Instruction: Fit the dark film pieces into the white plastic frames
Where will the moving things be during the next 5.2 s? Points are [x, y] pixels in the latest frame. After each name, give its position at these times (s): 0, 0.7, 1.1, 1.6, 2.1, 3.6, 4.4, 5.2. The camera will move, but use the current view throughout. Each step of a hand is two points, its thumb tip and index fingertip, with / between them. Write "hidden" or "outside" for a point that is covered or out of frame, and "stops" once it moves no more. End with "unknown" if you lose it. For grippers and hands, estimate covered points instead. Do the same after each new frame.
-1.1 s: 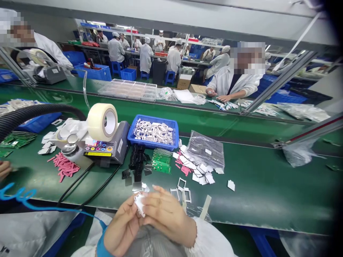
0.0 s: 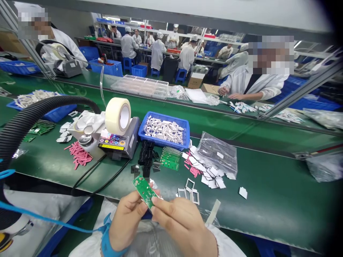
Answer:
green circuit board: [146, 192] [159, 177] [199, 117] [195, 126] [206, 134] stops
white plastic frame: [182, 194] [182, 194] [182, 194] [182, 194] [184, 194] [33, 230] [47, 244] [134, 249]
left hand: [148, 201]/[154, 191] [156, 189]/[155, 170] [135, 179]/[138, 175] [133, 185]/[136, 184] [148, 190]/[151, 190] [38, 227]/[39, 219] [55, 237]/[83, 221] outside/[148, 244]
right hand: [161, 219]/[152, 212] [161, 194]/[158, 195] [198, 121]/[200, 122] [197, 130]/[196, 130] [181, 205]/[181, 190] [78, 214]/[69, 215] outside/[46, 238] [160, 205]/[157, 213]

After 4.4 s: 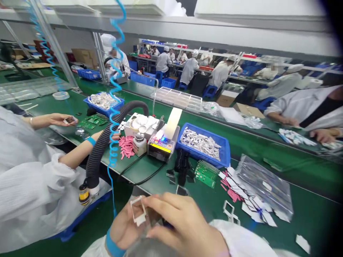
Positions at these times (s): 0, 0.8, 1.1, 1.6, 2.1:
white plastic frame: [138, 211] [232, 238] [230, 240] [201, 202] [214, 215]
dark film piece: hidden [223, 221] [224, 222] [199, 192] [210, 207]
left hand: [136, 209]/[150, 204] [221, 248]/[228, 243] [221, 255]/[229, 246] [188, 197]/[196, 199] [200, 209]/[207, 211]
right hand: [143, 237]/[140, 206] [228, 214]/[226, 221] [229, 213]/[228, 220] [221, 214]/[219, 222] [206, 221]/[208, 198]

